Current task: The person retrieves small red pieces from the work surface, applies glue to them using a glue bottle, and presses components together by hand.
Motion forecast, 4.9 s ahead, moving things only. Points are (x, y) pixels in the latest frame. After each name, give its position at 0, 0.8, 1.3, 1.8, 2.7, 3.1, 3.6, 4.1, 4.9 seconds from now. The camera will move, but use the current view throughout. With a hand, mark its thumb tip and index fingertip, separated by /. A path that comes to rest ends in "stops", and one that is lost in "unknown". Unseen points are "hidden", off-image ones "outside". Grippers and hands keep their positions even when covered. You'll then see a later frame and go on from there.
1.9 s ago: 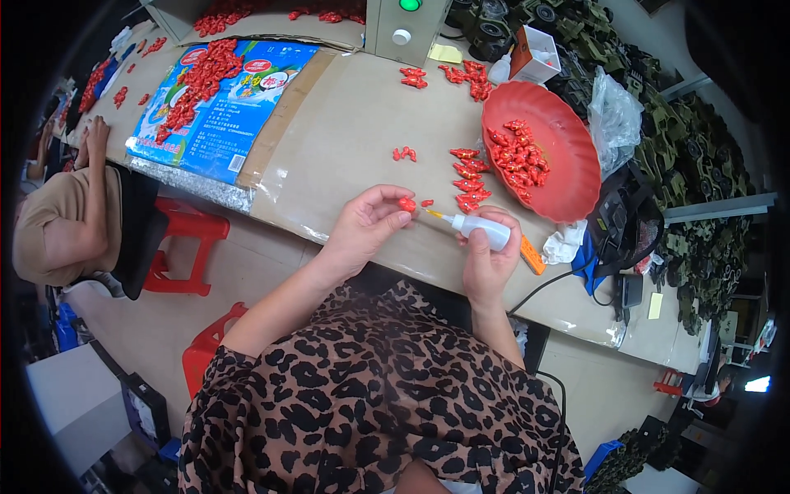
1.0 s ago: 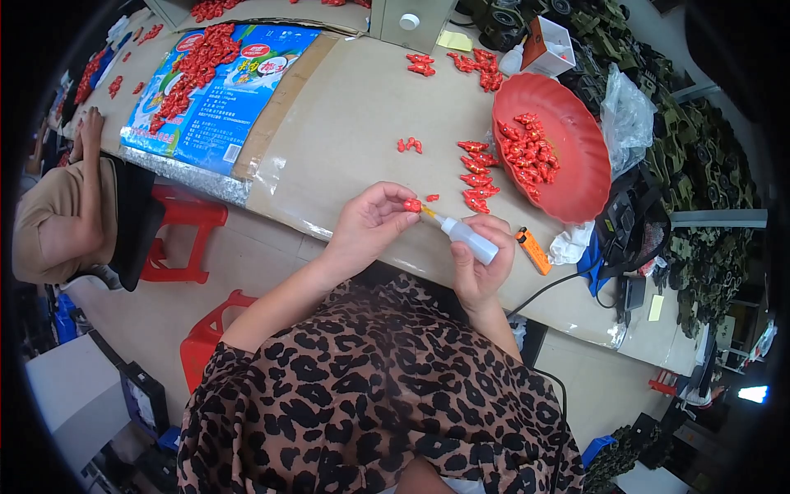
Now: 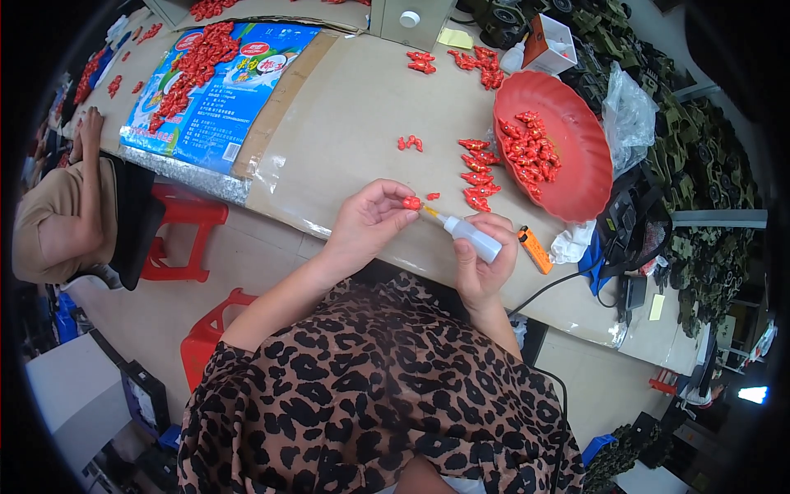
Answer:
white glue bottle with yellow nozzle: (472, 238) (482, 219) (477, 224) (477, 224) (484, 223) (477, 226) (478, 227) (477, 229) (472, 233)
left hand: (414, 216)/(415, 198) (402, 187)/(414, 199) (405, 191)/(413, 205) (404, 191)/(412, 206) (406, 196)/(417, 194) (405, 197)/(415, 196) (407, 201)/(414, 195) stops
right hand: (457, 241)/(483, 227) (491, 216)/(492, 203) (472, 223)/(483, 212) (473, 223)/(483, 212) (486, 221)/(494, 212) (477, 223)/(486, 212) (476, 224)/(484, 213) (473, 225)/(482, 214) (460, 229)/(481, 220)

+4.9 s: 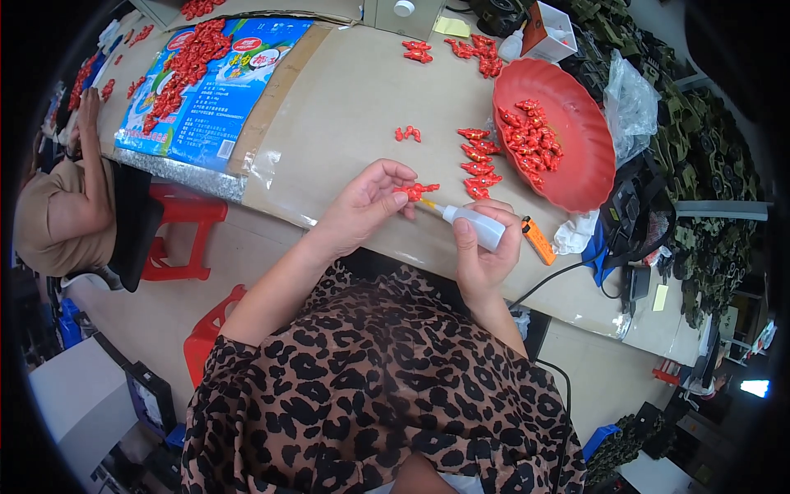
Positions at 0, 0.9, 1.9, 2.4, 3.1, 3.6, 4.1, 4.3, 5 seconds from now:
white glue bottle with yellow nozzle: (473, 225) (466, 197) (453, 187) (489, 195) (494, 211) (471, 245) (472, 240) (473, 234) (478, 224)
red plastic figurine body: (410, 193) (388, 187) (391, 171) (410, 188) (421, 205) (424, 215) stops
small red plastic piece: (432, 188) (432, 188) (446, 187) (454, 187) (454, 198) (435, 217) stops
left hand: (409, 196)/(417, 180) (376, 173)/(391, 179) (384, 159)/(399, 171) (397, 173)/(416, 184) (409, 186)/(429, 200) (415, 193)/(438, 210) (418, 199)/(438, 214) (420, 199)/(438, 213) (423, 213)/(444, 205)
right hand: (461, 221)/(482, 212) (451, 204)/(464, 186) (442, 186)/(455, 186) (458, 197)/(465, 192) (462, 211)/(467, 202) (450, 241)/(450, 223) (448, 232)/(449, 221) (448, 228)/(449, 217) (446, 224)/(446, 218)

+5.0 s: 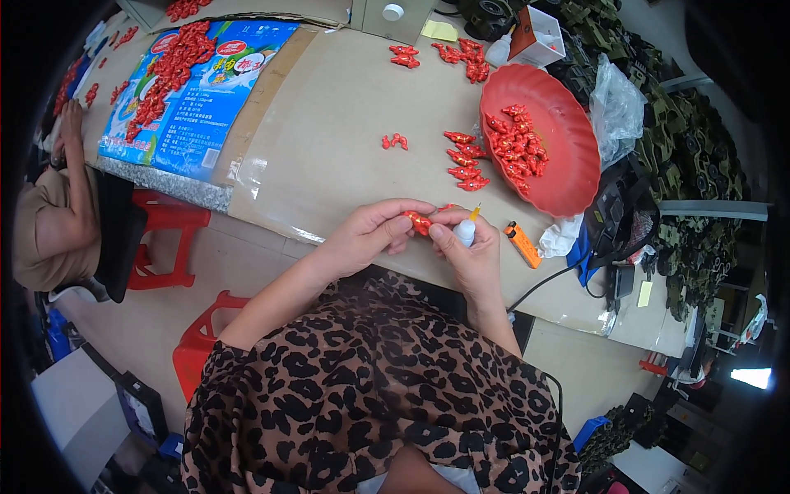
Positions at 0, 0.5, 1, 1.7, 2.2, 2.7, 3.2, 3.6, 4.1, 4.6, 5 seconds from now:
white glue bottle with yellow nozzle: (465, 231) (459, 247) (456, 250) stops

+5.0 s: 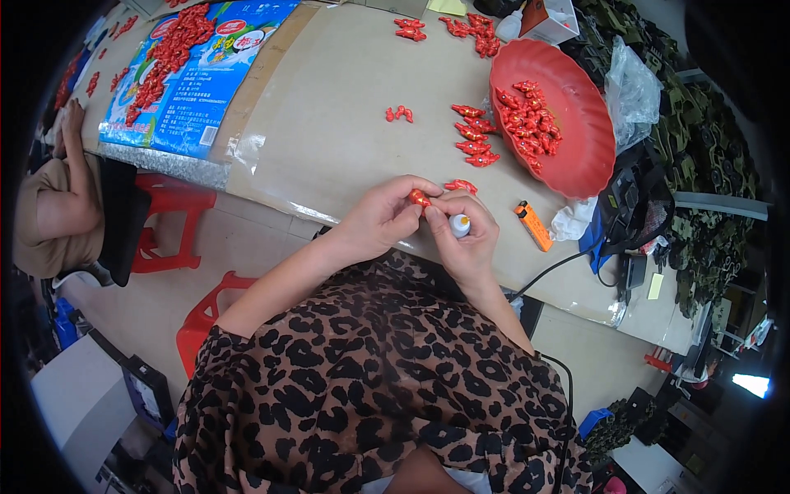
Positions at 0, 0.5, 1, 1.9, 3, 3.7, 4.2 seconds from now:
white glue bottle with yellow nozzle: (459, 225) (469, 220) (470, 222) (470, 210) (468, 190) (519, 219) (494, 209)
red plastic figurine body: (418, 198) (425, 196) (422, 193) (420, 199) (420, 193) (463, 186) (468, 178)
left hand: (424, 211)/(441, 193) (421, 204)/(437, 179) (421, 202)/(436, 183) (427, 206)/(440, 192) (427, 198)/(440, 190) (453, 219)/(471, 208) (387, 48)/(388, 42)
right hand: (431, 211)/(436, 208) (438, 210)/(443, 200) (440, 212)/(445, 200) (439, 206)/(442, 203) (441, 195)/(441, 196) (541, 214)/(530, 193) (504, 208)/(498, 186)

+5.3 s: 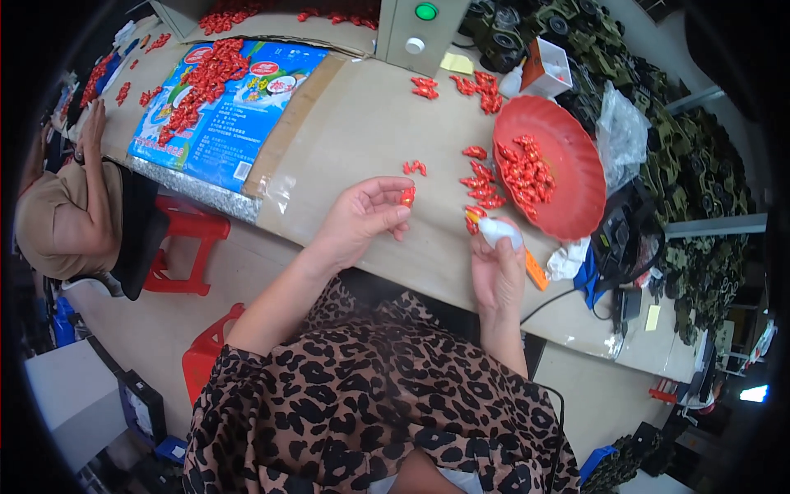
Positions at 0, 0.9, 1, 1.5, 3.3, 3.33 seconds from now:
white glue bottle with yellow nozzle: (497, 231) (483, 251) (480, 253) (474, 258) stops
red plastic figurine body: (407, 196) (417, 225) stops
left hand: (408, 209)/(412, 192) (429, 237)/(416, 219) stops
right hand: (505, 241)/(502, 222) (474, 254)/(489, 239) (471, 258)/(488, 242) (461, 264)/(483, 247) stops

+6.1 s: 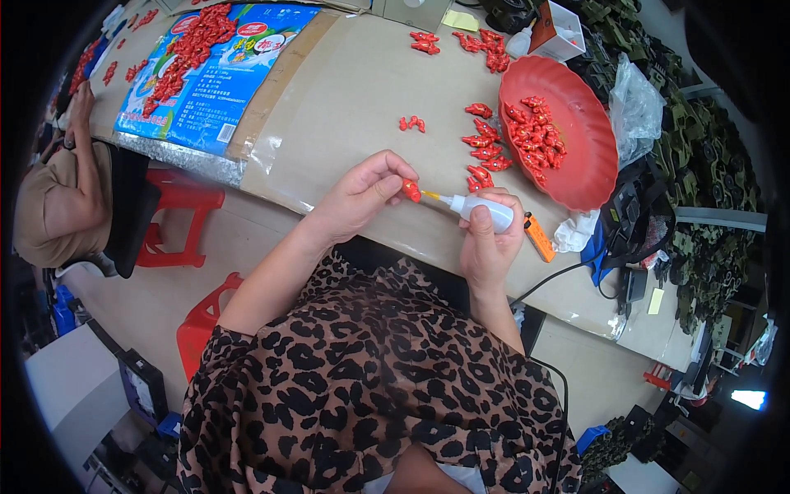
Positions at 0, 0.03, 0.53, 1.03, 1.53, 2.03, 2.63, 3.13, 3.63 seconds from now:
white glue bottle with yellow nozzle: (481, 211) (481, 211) (486, 209) (480, 210) (479, 211) (491, 201) (475, 142) (451, 122) (493, 210)
red plastic figurine body: (411, 190) (411, 190) (411, 179) (411, 179) (411, 179) (407, 175) (405, 173) (407, 174) (428, 198)
small red plastic piece: (421, 126) (421, 126) (421, 126) (421, 126) (421, 126) (421, 126) (421, 126) (437, 160) (454, 198)
left hand: (402, 178)/(415, 181) (402, 178)/(415, 181) (407, 189)/(406, 169) (407, 193)/(408, 170) (408, 193)/(408, 170) (403, 187)/(405, 162) (391, 177)/(399, 163) (391, 172)/(404, 167) (418, 188)/(439, 190)
right hand: (480, 210)/(486, 201) (479, 210)/(486, 201) (490, 206)/(491, 197) (480, 207)/(485, 199) (479, 206)/(485, 199) (484, 209)/(496, 185) (456, 149)/(471, 132) (430, 133)/(442, 125) (462, 208)/(464, 201)

